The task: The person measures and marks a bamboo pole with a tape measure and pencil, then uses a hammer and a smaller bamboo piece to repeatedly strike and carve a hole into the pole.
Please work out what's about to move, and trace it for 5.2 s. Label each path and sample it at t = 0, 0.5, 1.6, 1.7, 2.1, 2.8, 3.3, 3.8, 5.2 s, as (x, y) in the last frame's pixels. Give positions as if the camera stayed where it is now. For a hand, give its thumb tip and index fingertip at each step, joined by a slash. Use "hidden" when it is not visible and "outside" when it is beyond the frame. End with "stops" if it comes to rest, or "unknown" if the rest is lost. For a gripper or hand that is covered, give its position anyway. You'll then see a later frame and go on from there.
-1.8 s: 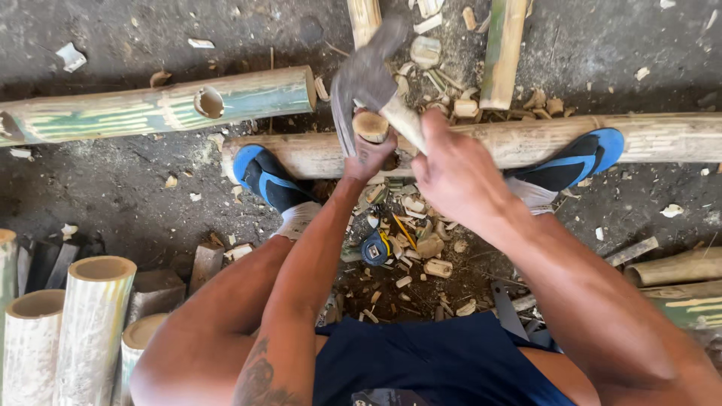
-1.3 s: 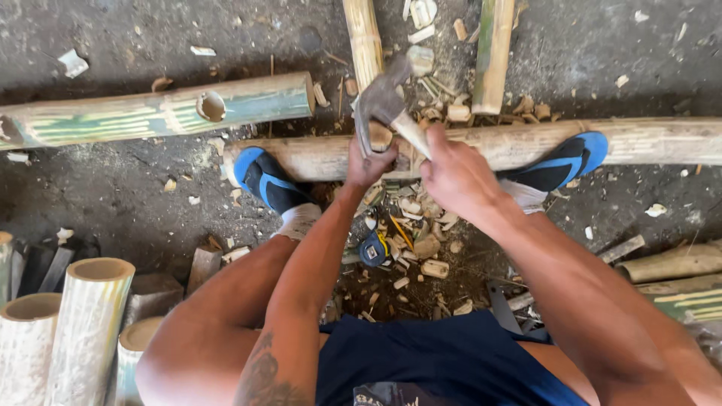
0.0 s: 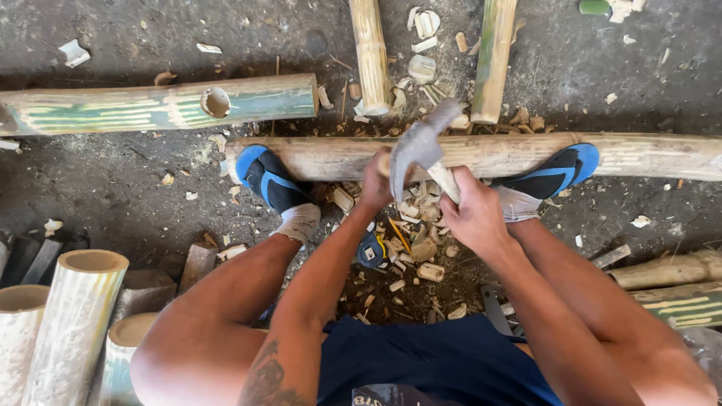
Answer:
claw hammer with wooden handle: (437, 171) (477, 191) (440, 236) (442, 236) (449, 257) (420, 258) (426, 191) (512, 194) (468, 204)
chisel with wooden handle: (385, 167) (371, 125) (400, 192) (400, 190) (399, 198) (392, 187) (387, 154) (421, 133) (410, 205)
left hand: (403, 165)/(396, 154) (405, 132)/(381, 111) (405, 224)/(422, 197) (403, 223)/(420, 194) (397, 222)/(414, 195) (394, 200)/(404, 180) (406, 165)/(398, 137) (455, 133)/(417, 95) (407, 222)/(431, 214)
right hand: (447, 198)/(453, 182) (463, 204)/(470, 196) (439, 245)/(452, 246) (438, 244)/(453, 245) (437, 252)/(441, 245) (413, 246)/(417, 236) (434, 203)/(431, 209) (506, 218)/(491, 208) (469, 208)/(466, 211)

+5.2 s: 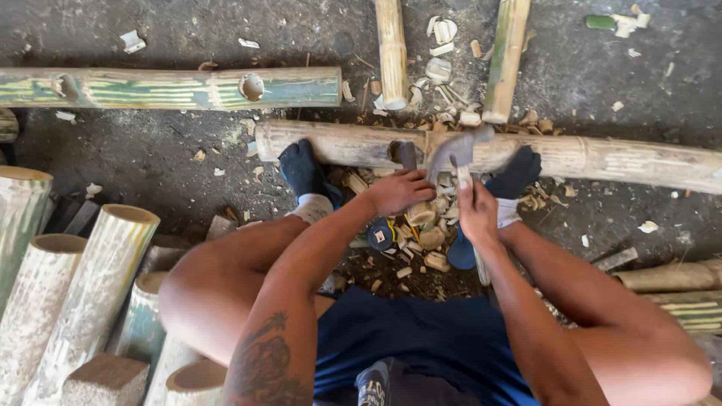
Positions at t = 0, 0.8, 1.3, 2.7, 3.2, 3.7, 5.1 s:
claw hammer with wooden handle: (464, 178) (447, 204) (439, 205) (416, 184) (481, 169) (468, 190) (422, 238)
chisel with wooden handle: (413, 184) (400, 169) (402, 165) (400, 151) (396, 100) (406, 167) (413, 171)
left hand: (408, 200)/(431, 193) (394, 188)/(417, 172) (394, 186)/(418, 169) (409, 167)/(411, 143) (411, 107)/(395, 82) (397, 176)/(417, 176) (400, 192)/(429, 172)
right hand: (464, 179)/(462, 187) (446, 206)/(454, 215) (434, 210)/(444, 211) (419, 181)/(427, 180) (477, 174)/(470, 183) (462, 194)/(474, 208) (423, 231)/(447, 222)

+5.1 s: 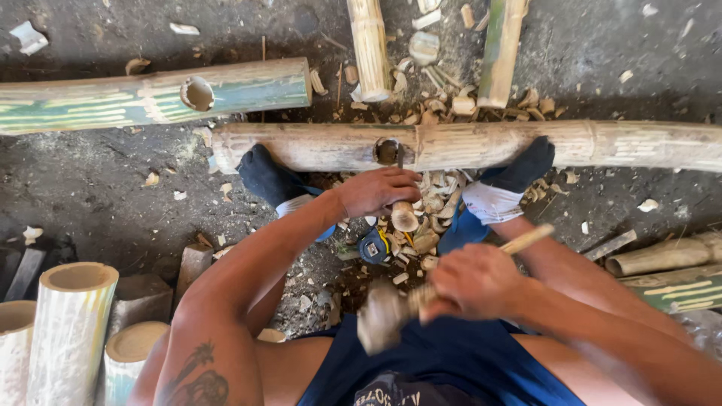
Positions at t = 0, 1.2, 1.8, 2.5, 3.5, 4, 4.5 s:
claw hammer with wooden handle: (426, 293) (429, 262) (426, 260) (434, 264) (437, 253) (441, 258) (444, 227)
chisel with wooden handle: (402, 192) (396, 195) (398, 184) (401, 182) (416, 186) (417, 178) (408, 173)
left hand: (389, 216)/(420, 194) (390, 214)/(409, 201) (391, 204)/(411, 189) (394, 201)/(414, 177) (418, 212)/(442, 202) (415, 197)/(445, 192) (415, 200)/(442, 184)
right hand: (426, 288)/(451, 266) (433, 278)/(451, 265) (427, 267)/(451, 255) (428, 266)/(449, 248) (434, 268)/(459, 257) (436, 265)/(463, 260) (442, 242)/(456, 243)

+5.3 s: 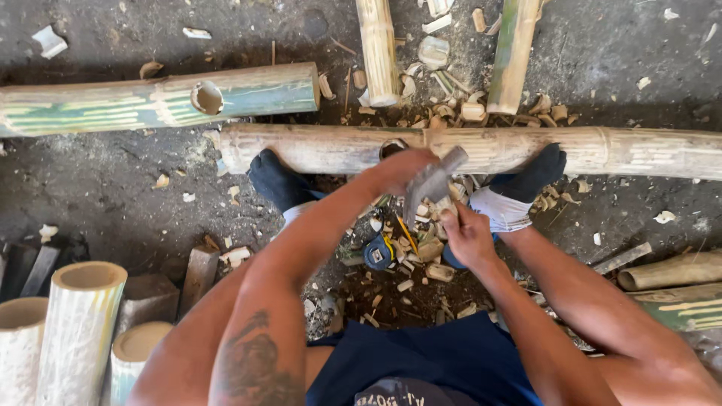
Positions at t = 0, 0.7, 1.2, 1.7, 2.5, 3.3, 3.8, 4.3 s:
claw hammer with wooden handle: (443, 203) (439, 250) (419, 250) (405, 248) (411, 225) (413, 199) (419, 199) (438, 218)
chisel with wooden handle: (415, 167) (386, 197) (383, 186) (380, 187) (381, 182) (388, 169) (407, 159) (391, 199)
left hand: (428, 190)/(441, 174) (387, 218)/(409, 206) (381, 198)/(399, 188) (381, 205)/(395, 191) (381, 205)/(398, 188) (390, 193)/(403, 168) (402, 179)/(416, 154) (392, 194)/(410, 183)
right hand: (442, 214)/(445, 217) (436, 257)/(452, 258) (414, 260)/(441, 251) (402, 264)/(428, 245) (401, 256)/(428, 240) (398, 236)/(427, 223) (417, 206)/(434, 207) (440, 223)/(448, 218)

